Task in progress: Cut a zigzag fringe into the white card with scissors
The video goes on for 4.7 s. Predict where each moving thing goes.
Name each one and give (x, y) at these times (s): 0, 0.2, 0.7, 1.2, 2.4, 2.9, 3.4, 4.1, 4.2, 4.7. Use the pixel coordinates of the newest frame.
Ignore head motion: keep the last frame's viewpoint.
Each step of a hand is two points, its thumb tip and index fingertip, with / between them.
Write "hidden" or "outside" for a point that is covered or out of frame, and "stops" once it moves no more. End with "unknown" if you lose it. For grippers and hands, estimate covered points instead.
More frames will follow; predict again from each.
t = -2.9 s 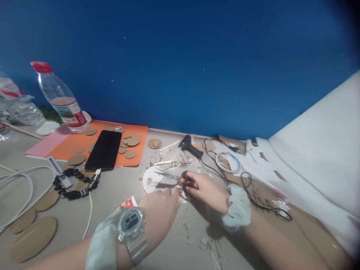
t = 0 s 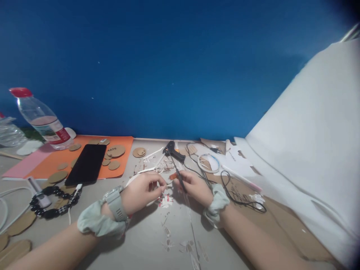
scissors with black and orange handles: hidden (174, 179) (174, 178) (177, 177) (175, 177) (175, 175) (166, 188) stops
small white card piece: (164, 187) (166, 188) (164, 188) (164, 186) (166, 189) (161, 179) stops
left hand: (165, 186)/(165, 191) (163, 187)/(164, 192) (160, 189)/(162, 193) (160, 184)/(162, 189) (163, 190)/(164, 202) (161, 179)/(163, 191) (159, 178)/(161, 189) (160, 179)/(160, 190) (159, 178)/(160, 189) (157, 175)/(160, 185)

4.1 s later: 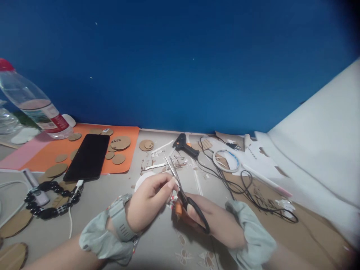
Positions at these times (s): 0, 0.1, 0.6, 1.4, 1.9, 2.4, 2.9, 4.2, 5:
small white card piece: (175, 183) (175, 182) (173, 180) (171, 176) (171, 174) (172, 175) (171, 176) (172, 180) (172, 180)
left hand: (174, 180)/(175, 195) (174, 180)/(175, 194) (171, 176)/(174, 188) (168, 176)/(169, 187) (167, 175)/(169, 185) (169, 176)/(170, 189) (169, 176)/(170, 189) (171, 180)/(168, 197) (171, 179)/(168, 195)
right hand: (184, 203)/(184, 217) (183, 202)/(184, 217) (179, 193)/(181, 210) (181, 207)/(180, 221) (180, 205)/(181, 221) (184, 207)/(181, 224) (180, 206)/(181, 221) (183, 204)/(181, 219) (175, 204)/(177, 219)

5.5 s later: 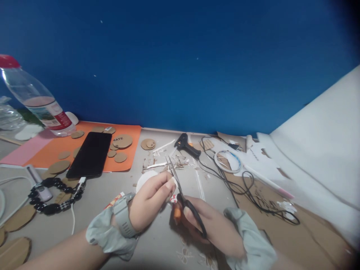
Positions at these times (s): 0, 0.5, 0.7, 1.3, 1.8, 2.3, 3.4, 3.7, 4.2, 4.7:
scissors with black and orange handles: (181, 197) (180, 196) (190, 188) (202, 182) (198, 182) (179, 181) (198, 168) (196, 168) (195, 170) (185, 190)
small white card piece: (174, 181) (174, 179) (175, 179) (180, 186) (178, 190) (159, 169) hidden hidden hidden hidden
left hand: (173, 179)/(169, 196) (173, 179)/(170, 195) (173, 179)/(174, 193) (178, 186)/(179, 200) (175, 182)/(175, 197) (156, 163)/(160, 171) (174, 181)/(175, 187) (185, 210)/(177, 201) (180, 198)/(177, 200) (179, 195)/(181, 196)
right hand: (181, 205)/(179, 219) (177, 202)/(179, 217) (182, 192)/(181, 203) (182, 187)/(188, 187) (180, 190)/(187, 192) (187, 191)/(191, 192) (189, 172)/(191, 181) (188, 176)/(190, 181) (186, 178)/(189, 182) (186, 206)/(195, 196)

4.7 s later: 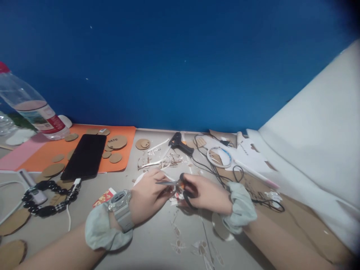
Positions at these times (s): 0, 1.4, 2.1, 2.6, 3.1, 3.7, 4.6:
scissors with black and orange handles: (179, 185) (174, 196) (174, 204) (185, 179) (186, 172) (185, 177) (188, 177)
left hand: (172, 190)/(175, 191) (173, 195)/(173, 198) (172, 193)/(173, 195) (171, 191)/(175, 192) (172, 184)/(172, 196) (168, 182)/(172, 190) (169, 184)/(172, 191)
right hand: (180, 201)/(188, 191) (185, 201)/(191, 196) (183, 197)/(184, 199) (177, 189)/(181, 191) (175, 185)/(183, 188) (182, 190)/(183, 188) (182, 191)/(185, 188)

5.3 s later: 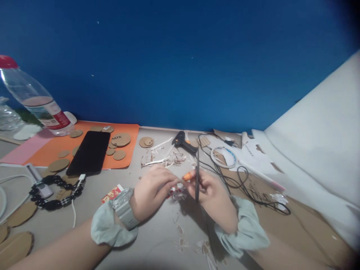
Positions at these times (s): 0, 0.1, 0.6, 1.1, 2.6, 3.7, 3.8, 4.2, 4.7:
scissors with black and orange handles: (197, 175) (197, 174) (192, 216) (192, 177) (180, 188) stops
small white card piece: (180, 185) (180, 185) (181, 191) (178, 186) (169, 169) (173, 170) (173, 170) stops
left hand: (175, 180)/(180, 186) (175, 180)/(181, 185) (181, 185)/(178, 202) (176, 187)/(180, 193) (170, 174)/(173, 184) (171, 174)/(170, 187) (171, 174)/(170, 187) (171, 173)/(167, 187) (171, 171)/(167, 185)
right hand: (184, 184)/(185, 182) (186, 184)/(187, 183) (191, 202)/(185, 203) (179, 184)/(184, 186) (178, 196)/(181, 209) (181, 199)/(179, 211) (180, 198)/(179, 210) (178, 200)/(184, 210) (179, 196)/(183, 209)

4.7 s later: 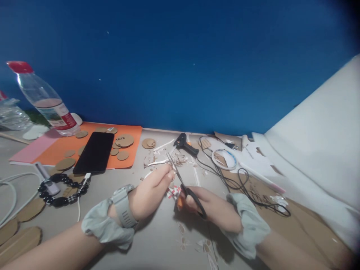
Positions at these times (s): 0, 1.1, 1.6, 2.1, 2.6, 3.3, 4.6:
scissors with black and orange handles: (183, 188) (181, 187) (181, 187) (181, 186) (198, 171) stops
small white card piece: (173, 170) (172, 170) (173, 171) (173, 170) (181, 180) (182, 183) (183, 184)
left hand: (173, 171)/(170, 184) (172, 168)/(169, 179) (172, 170)/(172, 180) (172, 170)/(169, 181) (177, 178)/(175, 190) (178, 181)/(178, 192) (179, 183)/(179, 192)
right hand: (182, 194)/(185, 207) (177, 191)/(181, 207) (176, 191)/(180, 207) (174, 189)/(178, 206) (185, 178)/(187, 176) (183, 180)/(188, 181) (186, 179)/(189, 180)

